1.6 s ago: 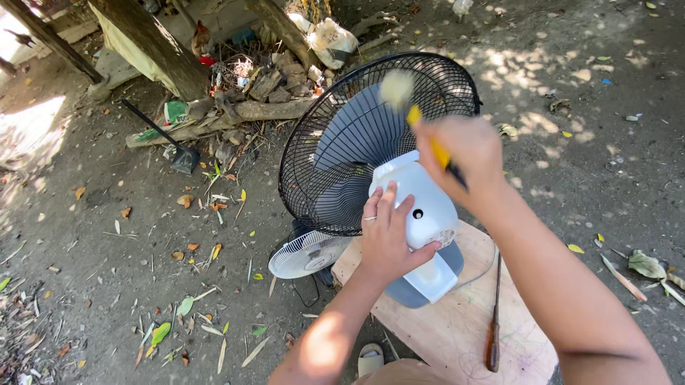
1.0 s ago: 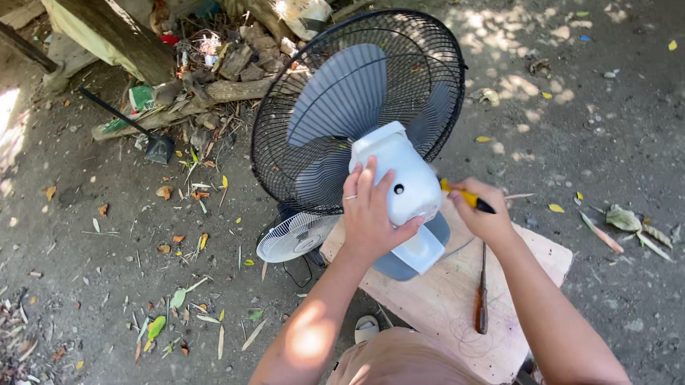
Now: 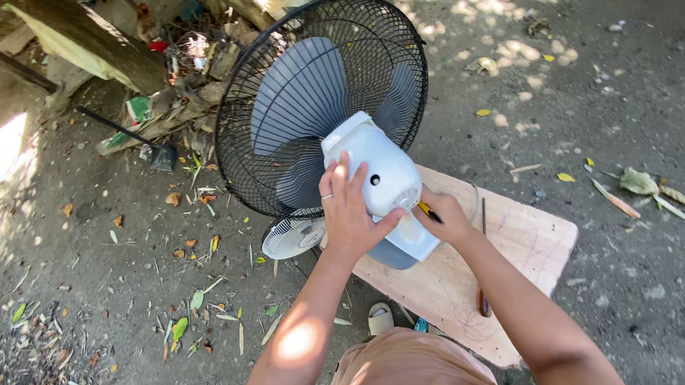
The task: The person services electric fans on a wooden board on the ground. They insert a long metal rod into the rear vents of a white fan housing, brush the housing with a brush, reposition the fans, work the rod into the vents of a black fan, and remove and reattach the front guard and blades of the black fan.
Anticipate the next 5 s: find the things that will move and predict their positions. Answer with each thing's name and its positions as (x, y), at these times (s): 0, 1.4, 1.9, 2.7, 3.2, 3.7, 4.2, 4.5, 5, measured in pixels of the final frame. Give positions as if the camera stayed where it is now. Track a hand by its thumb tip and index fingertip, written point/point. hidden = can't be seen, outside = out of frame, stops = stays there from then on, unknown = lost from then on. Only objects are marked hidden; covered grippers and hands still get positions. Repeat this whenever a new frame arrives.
white fan with black grille: (342, 141) (319, 148) (323, 132) (321, 143) (321, 143) (321, 143) (321, 143) (321, 143) (327, 141)
yellow-handled paintbrush: (427, 210) (501, 225) (499, 183) (593, 181) (443, 143) (425, 95) (438, 78) (451, 140) (448, 212)
left hand: (404, 211)/(362, 167) (227, 133)/(265, 71) (221, 141)/(257, 92) (219, 149)/(207, 93) (406, 272)/(413, 226) (336, 158)/(340, 155) (348, 162)/(346, 145) (364, 179)/(347, 165) (371, 196)/(341, 141)
right hand: (410, 205)/(402, 190) (454, 217)/(482, 214) (446, 187)/(473, 188) (568, 188)/(599, 183) (419, 173)/(453, 162) (404, 128)/(423, 113) (415, 95)/(419, 88) (425, 131)/(435, 128) (425, 178)/(429, 161)

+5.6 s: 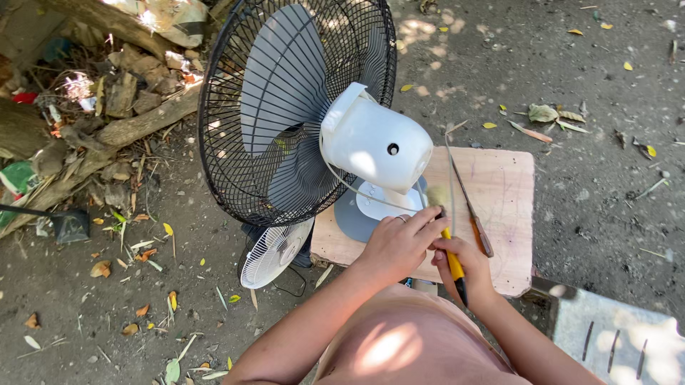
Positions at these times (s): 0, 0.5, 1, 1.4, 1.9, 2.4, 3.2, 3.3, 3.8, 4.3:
white fan with black grille: (326, 128) (326, 128) (326, 128) (326, 128) (326, 128) (326, 128) (344, 127) (351, 127) (289, 157) (101, 234)
yellow-handled paintbrush: (449, 248) (499, 231) (474, 147) (482, 136) (436, 55) (504, 104) (200, 159) (212, 131) (189, 203) (44, 347)
left hand: (424, 243)/(440, 220) (404, 229)/(395, 222) (415, 241)/(405, 226) (301, 175)/(302, 177) (329, 167)/(318, 144) (350, 217)/(322, 169) (237, 175)/(213, 155) (263, 166)/(237, 134) (256, 234)/(223, 199) (120, 329)/(98, 328)
right hand: (439, 251)/(439, 243) (484, 239)/(490, 234) (458, 183)/(469, 171) (462, 155)/(473, 140) (409, 72)/(425, 56) (481, 120)/(491, 111) (397, 87)/(398, 76) (409, 87)/(402, 93) (356, 88)/(358, 89) unknown

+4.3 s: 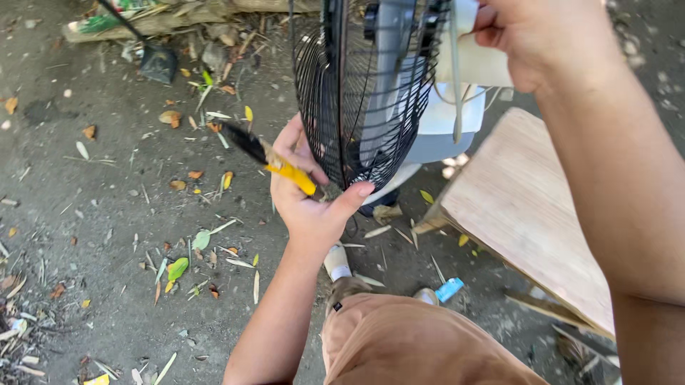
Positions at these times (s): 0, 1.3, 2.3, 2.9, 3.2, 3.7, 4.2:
white fan with black grille: (396, 80) (270, 185) (275, 193) stops
black fan with white front guard: (387, 192) (387, 192) (374, 176) (377, 150) (379, 125) (426, 76) (523, 118)
yellow-handled paintbrush: (280, 166) (254, 202) (284, 212) (305, 206) (298, 175) (327, 95) (444, 16)
left hand: (368, 188)/(319, 175) (270, 187)/(269, 188) (294, 200)/(289, 206) (318, 198)/(317, 193) (313, 174)/(305, 159) (353, 109)/(339, 66) (466, 79)/(478, 34)

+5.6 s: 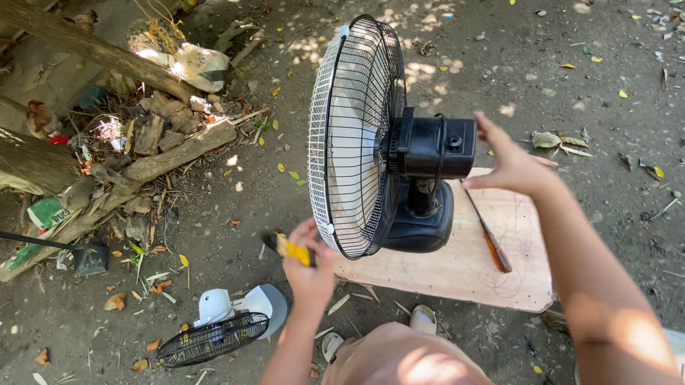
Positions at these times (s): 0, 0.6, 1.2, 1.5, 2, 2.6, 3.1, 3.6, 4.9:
black fan with white front guard: (387, 150) (369, 145) (351, 172) (350, 180) stops
yellow-handled paintbrush: (294, 250) (243, 187) (218, 200) (286, 268) (419, 269) (447, 229) stops
left hand: (328, 240)/(321, 245) (293, 193)/(275, 196) (262, 203)/(251, 204) (304, 277)/(295, 278) (415, 296)/(406, 297) (460, 252)/(437, 238) (465, 275)/(450, 249) (366, 303)/(383, 282) (371, 281)/(365, 273)
right hand: (460, 184)/(473, 107) (398, 197)/(453, 153) (372, 225)/(441, 188) (402, 257)/(465, 218) (454, 320)/(472, 296) (513, 247)/(520, 229) (471, 278)/(454, 274) (646, 328)/(587, 292) (490, 253)/(493, 244)

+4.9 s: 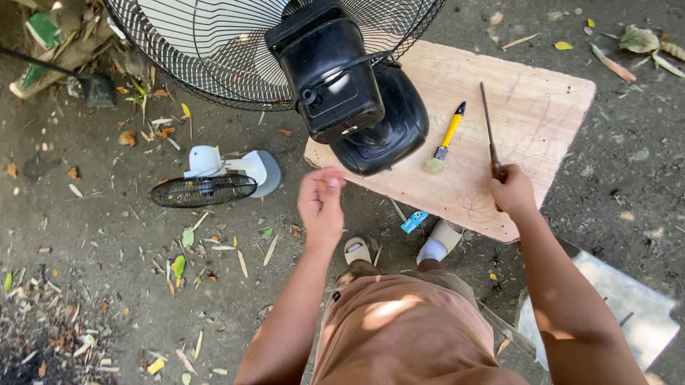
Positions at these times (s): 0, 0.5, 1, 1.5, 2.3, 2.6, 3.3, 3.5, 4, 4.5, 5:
black fan with white front guard: (305, 59) (304, 52) (312, 47) (314, 55) (315, 57) (317, 57) (323, 63) (323, 61) (320, 71) stops
long screwdriver with brown handle: (491, 144) (456, 225) (409, 210) (417, 192) (412, 197) (418, 209) (430, 217) (426, 217) (410, 229) (412, 238) (416, 243)
left hand: (337, 176)/(334, 166) (359, 131)/(331, 92) (354, 102)/(327, 62) (347, 95)/(315, 57) (344, 101)/(318, 61) (347, 105)/(320, 65) (351, 109)/(327, 73) (350, 107)/(325, 69) (348, 178)/(324, 157) (397, 203)/(413, 207) (394, 207)/(425, 196)
right hand: (484, 173)/(494, 164) (461, 285)/(461, 266) (428, 278)/(434, 238) (440, 265)/(445, 224) (441, 274)/(444, 234) (461, 287)/(450, 246) (472, 289)/(470, 260) (459, 292)/(454, 264) (447, 314)/(447, 271) (435, 315)/(438, 296) (449, 337)/(471, 313)

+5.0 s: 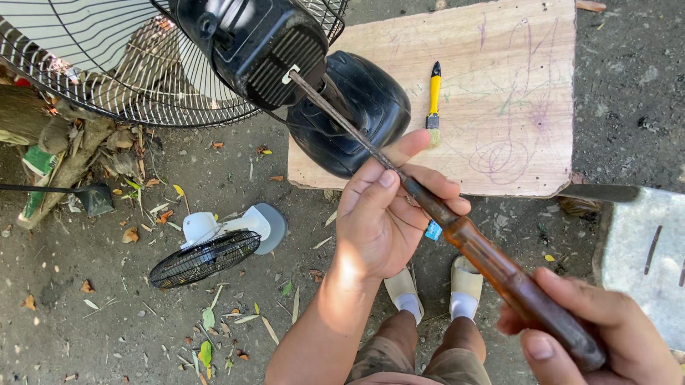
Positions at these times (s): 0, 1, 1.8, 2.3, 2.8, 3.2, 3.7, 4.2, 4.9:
long screwdriver with brown handle: (433, 205) (433, 213) (445, 206) (435, 209) (436, 185) (464, 172) (480, 190) (466, 189) (451, 186)
left hand: (390, 174)/(423, 146) (409, 207)/(432, 157) (421, 200)/(427, 141) (439, 196)/(440, 148) (420, 171)/(442, 119) (340, 136)/(367, 125) (295, 95)/(336, 91) (278, 98)/(320, 90) (271, 95)/(320, 90)
right hand: (529, 327)/(545, 283) (514, 327)/(537, 296) (568, 332)/(570, 281) (515, 309)/(534, 301) (596, 297)/(501, 241) (551, 272)/(549, 223) (563, 281)/(574, 244) (540, 271)/(550, 227) (524, 252)/(526, 208)

